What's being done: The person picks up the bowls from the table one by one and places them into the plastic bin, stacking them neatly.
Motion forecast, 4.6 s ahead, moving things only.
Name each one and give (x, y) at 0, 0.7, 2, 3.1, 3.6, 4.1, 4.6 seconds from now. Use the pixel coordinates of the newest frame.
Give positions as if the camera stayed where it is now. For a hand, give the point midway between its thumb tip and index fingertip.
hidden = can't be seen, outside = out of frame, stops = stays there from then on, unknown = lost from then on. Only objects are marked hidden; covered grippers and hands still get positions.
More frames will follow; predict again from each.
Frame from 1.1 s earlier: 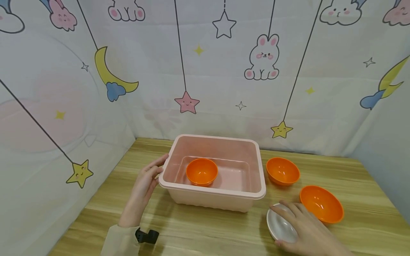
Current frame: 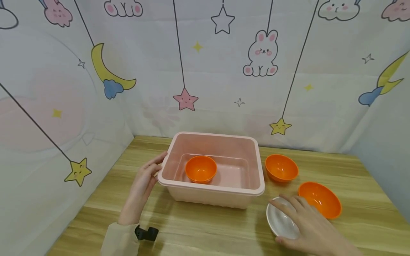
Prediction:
white bowl: (284, 218) (287, 217) (288, 201) (285, 190) (281, 179) (274, 173) (265, 165)
right hand: (267, 218) (269, 217) (268, 203) (266, 192) (262, 181) (256, 174) (248, 166)

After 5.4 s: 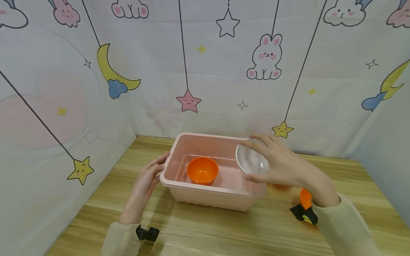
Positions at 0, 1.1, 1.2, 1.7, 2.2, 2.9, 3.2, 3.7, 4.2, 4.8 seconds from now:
white bowl: (254, 159) (234, 153) (232, 152) (224, 150) (217, 149) (211, 150) (209, 151) (208, 153) (206, 156) (202, 163)
right hand: (238, 159) (221, 155) (219, 155) (211, 152) (205, 152) (200, 153) (197, 154) (197, 155) (195, 159) (192, 165)

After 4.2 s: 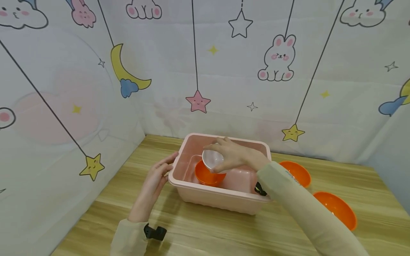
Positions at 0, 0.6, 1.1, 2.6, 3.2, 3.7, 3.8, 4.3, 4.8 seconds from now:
white bowl: (215, 157) (211, 164) (210, 167) stops
right hand: (204, 160) (200, 165) (197, 167) (195, 170) (195, 170) (196, 170) (196, 169) (199, 164) (203, 163)

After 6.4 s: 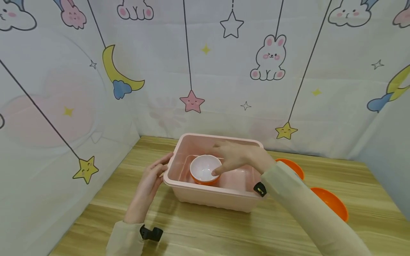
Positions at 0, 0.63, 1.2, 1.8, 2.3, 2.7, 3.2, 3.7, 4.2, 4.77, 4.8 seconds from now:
right hand: (206, 163) (211, 163) (215, 165) (224, 164) (231, 164) (236, 166) (244, 166) (253, 166) (261, 168) (271, 170) (271, 170)

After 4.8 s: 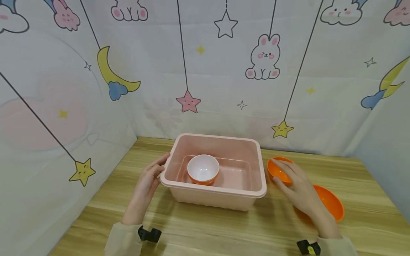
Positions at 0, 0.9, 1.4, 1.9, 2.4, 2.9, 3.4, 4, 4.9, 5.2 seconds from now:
right hand: (267, 168) (282, 178) (290, 180) (293, 186) (295, 188) (296, 190) (297, 192) (296, 192) (292, 188) (291, 187)

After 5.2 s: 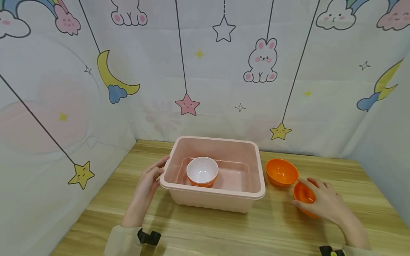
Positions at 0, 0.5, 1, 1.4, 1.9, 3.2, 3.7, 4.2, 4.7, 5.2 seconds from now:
orange bowl: (314, 199) (312, 198) (310, 194) (310, 189) (306, 184) (284, 169) (272, 165) (261, 163) (253, 158) (243, 153)
right hand: (290, 189) (287, 189) (285, 187) (284, 183) (280, 178) (261, 168) (251, 166) (242, 163) (234, 159) (225, 152)

